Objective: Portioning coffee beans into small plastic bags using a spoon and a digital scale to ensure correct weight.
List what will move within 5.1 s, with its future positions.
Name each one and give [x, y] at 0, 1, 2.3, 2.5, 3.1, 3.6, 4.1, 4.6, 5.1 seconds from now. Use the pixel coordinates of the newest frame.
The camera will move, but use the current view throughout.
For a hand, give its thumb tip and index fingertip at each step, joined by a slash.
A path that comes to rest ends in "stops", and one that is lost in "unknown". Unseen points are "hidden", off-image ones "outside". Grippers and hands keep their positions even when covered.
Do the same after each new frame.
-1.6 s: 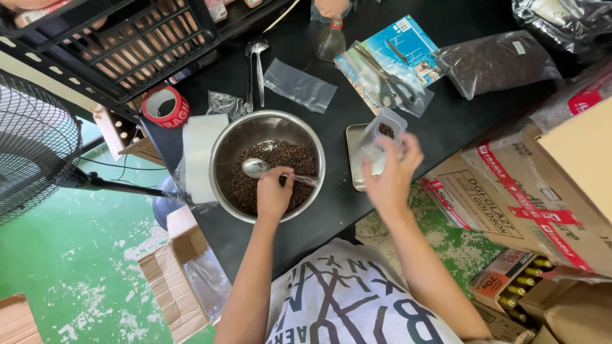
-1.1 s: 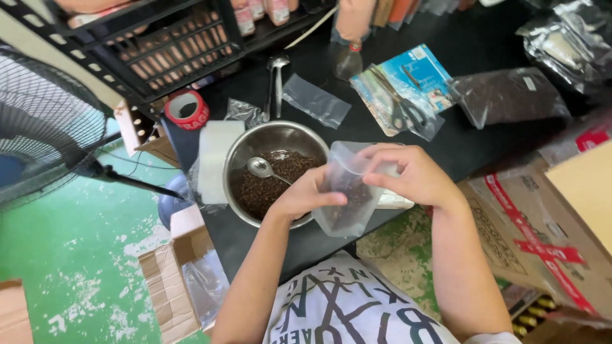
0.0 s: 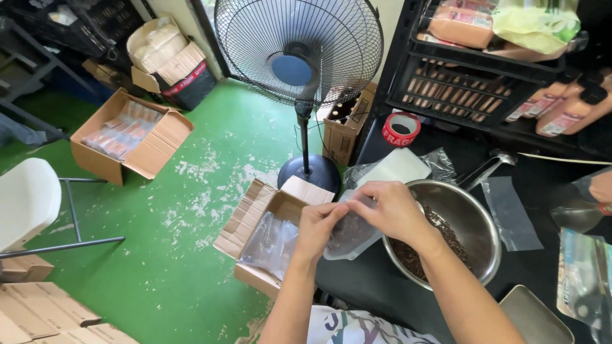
small translucent plastic pouch: [351, 229] [365, 230] outside stops
small translucent plastic pouch: hidden hidden hidden hidden hidden hidden hidden [393, 184] [426, 204]
left hand: [347, 206]/[350, 206] [354, 200]/[355, 201] [417, 201]/[419, 206] [361, 193]/[374, 181] [360, 199]/[377, 194] [364, 197]/[375, 195] [361, 199]/[367, 200] [395, 214]/[395, 212] [433, 229]/[430, 232]
right hand: [350, 204]/[351, 205] [394, 229]/[397, 243] [457, 263]/[466, 251] [431, 248]/[433, 239] [409, 241]/[412, 233] [379, 233]/[384, 226] [374, 235]/[378, 227] [401, 209]/[392, 210] [438, 237]/[452, 240]

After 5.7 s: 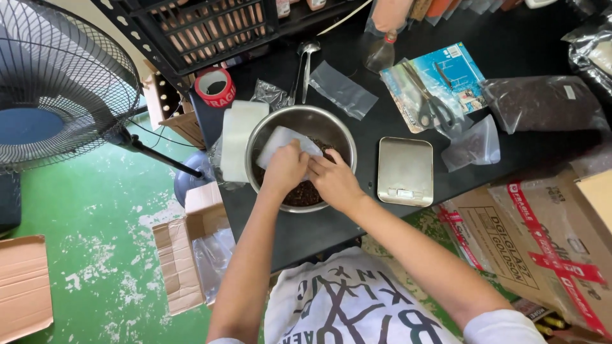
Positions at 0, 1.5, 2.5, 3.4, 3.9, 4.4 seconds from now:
small translucent plastic pouch: [285, 145] [309, 158] [264, 188] [263, 178] [249, 155] [276, 148]
metal spoon: hidden hidden [301, 161] [320, 149] [332, 130] [293, 132]
left hand: [303, 154]/[299, 152] [274, 154]/[276, 154] [263, 154]/[253, 162] [248, 132]/[241, 153] [273, 171]/[239, 130] [295, 169]/[263, 127]
right hand: [308, 173]/[308, 173] [332, 169]/[334, 148] [328, 185]/[336, 179] [330, 127]/[327, 128] [359, 93]/[355, 92] [302, 118]/[301, 116]

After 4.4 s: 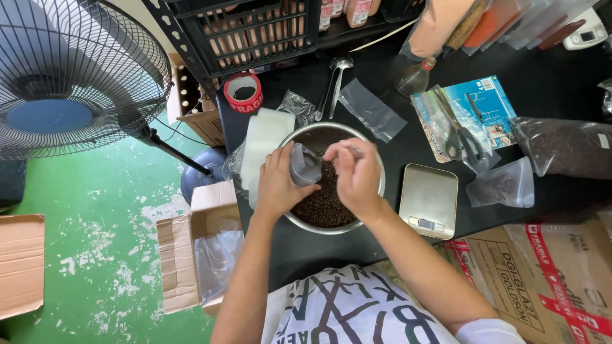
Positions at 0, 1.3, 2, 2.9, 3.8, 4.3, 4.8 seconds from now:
small translucent plastic pouch: [302, 167] [298, 173] [279, 188] [298, 173] [271, 191] [262, 177] [321, 168]
metal spoon: [326, 156] [353, 147] [357, 161] [357, 144] [340, 174] [384, 156] [392, 148]
left hand: [319, 191]/[292, 144] [310, 197]/[292, 152] [301, 192]/[276, 159] [312, 195]/[291, 153] [298, 185]/[271, 156] [252, 166]/[256, 132] [340, 185]/[314, 144]
right hand: [342, 146]/[339, 144] [392, 116]/[389, 115] [379, 143]/[375, 145] [396, 117]/[393, 116] [365, 160]/[359, 162] [428, 144]/[425, 141] [454, 134]/[452, 131]

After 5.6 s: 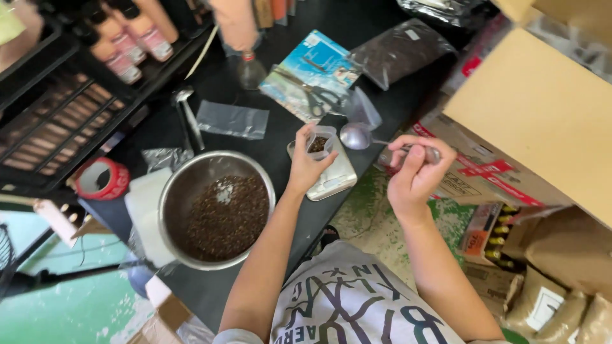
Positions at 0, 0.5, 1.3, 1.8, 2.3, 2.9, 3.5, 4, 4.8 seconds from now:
metal spoon: [382, 142] [307, 162] [269, 201] [271, 198] [272, 200] [363, 153] [264, 210] [275, 201] [266, 207]
left hand: [339, 153]/[316, 124] [266, 172]/[237, 152] [245, 219]/[228, 204] [224, 216]/[223, 208] [231, 209]/[224, 194] [238, 213]/[240, 207] [251, 217]/[238, 212] [236, 217]/[237, 211] [237, 221]/[236, 214]
right hand: [421, 148]/[421, 140] [348, 160]/[346, 156] [305, 184]/[300, 185] [315, 181]/[309, 182] [314, 183]/[308, 184] [419, 168]/[413, 165] [287, 206]/[284, 208] [312, 186]/[306, 184] [300, 192]/[295, 192]

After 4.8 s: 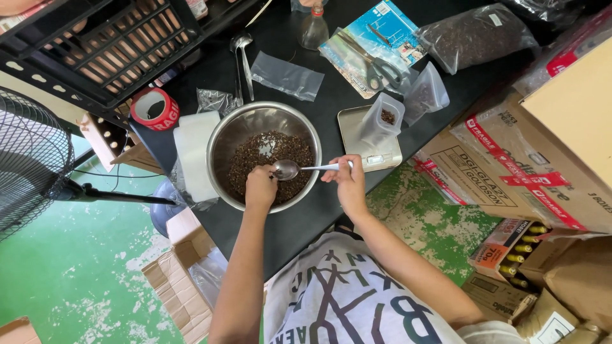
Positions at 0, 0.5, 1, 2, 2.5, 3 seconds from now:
metal spoon: [309, 168] [316, 162] [401, 127] [300, 169] [313, 163] [310, 166]
left hand: [273, 178]/[273, 171] [269, 165]/[269, 163] [265, 167]/[267, 165] [265, 166]/[267, 164] [277, 170]/[275, 158] [272, 172]/[273, 167]
right hand: [346, 160]/[340, 159] [360, 159]/[355, 156] [464, 149]/[459, 146] [326, 167]/[326, 165] [351, 158]/[338, 159] [346, 159]/[335, 160]

